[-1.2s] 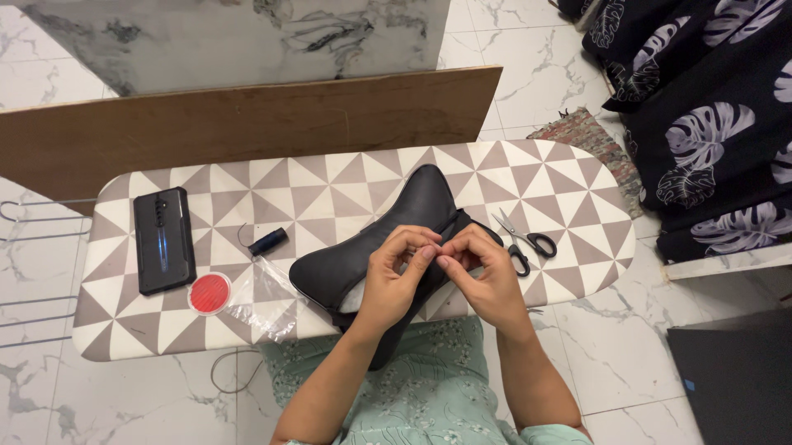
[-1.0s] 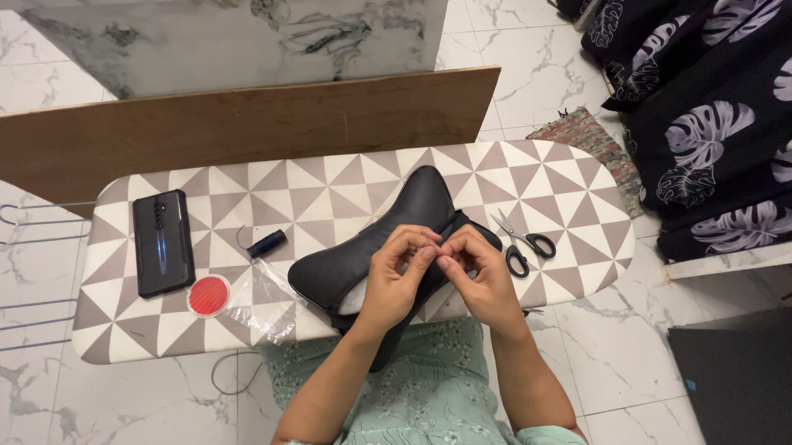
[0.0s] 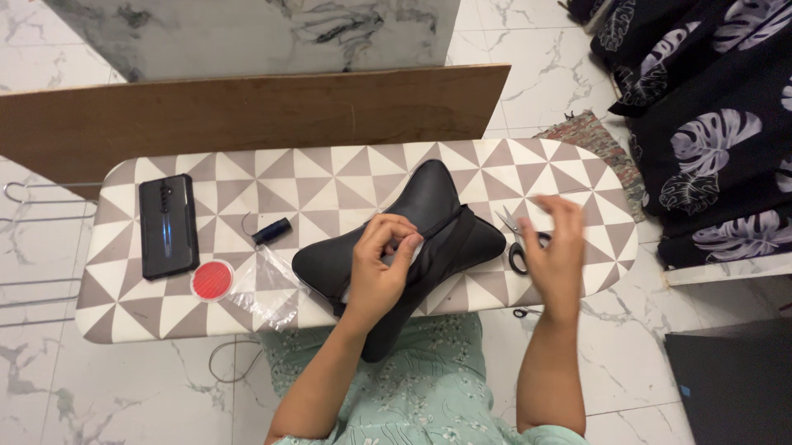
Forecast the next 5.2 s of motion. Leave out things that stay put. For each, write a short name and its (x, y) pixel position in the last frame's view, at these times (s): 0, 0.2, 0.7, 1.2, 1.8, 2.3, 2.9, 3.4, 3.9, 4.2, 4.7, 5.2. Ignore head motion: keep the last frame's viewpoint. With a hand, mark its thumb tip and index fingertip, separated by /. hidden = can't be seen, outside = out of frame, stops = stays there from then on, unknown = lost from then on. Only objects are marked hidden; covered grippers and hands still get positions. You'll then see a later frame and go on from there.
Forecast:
dark blue thread spool: (271, 231) (271, 231) (271, 231) (272, 236) (349, 243) (364, 246) (374, 250) (378, 250) (296, 220) (291, 224) (296, 246) hidden
left hand: (415, 239)/(413, 242) (415, 246)/(411, 245) (382, 259)/(374, 251) (281, 242)/(268, 226) (358, 255)/(351, 236) (376, 258)/(370, 240) (388, 261)/(377, 240) (388, 267)/(381, 235) (309, 229)/(296, 216) (297, 231)/(287, 218) (316, 229)/(266, 195) (391, 272)/(337, 219)
right hand: (522, 224)/(535, 206) (434, 251)/(432, 239) (402, 242)/(405, 241) (398, 247)/(399, 242) (375, 263)/(371, 258) (388, 261)/(381, 257) (397, 261)/(393, 261) (400, 258)/(402, 256) (434, 246)/(440, 236) (469, 242)/(472, 237) (490, 238)/(494, 209) (502, 238)/(508, 200)

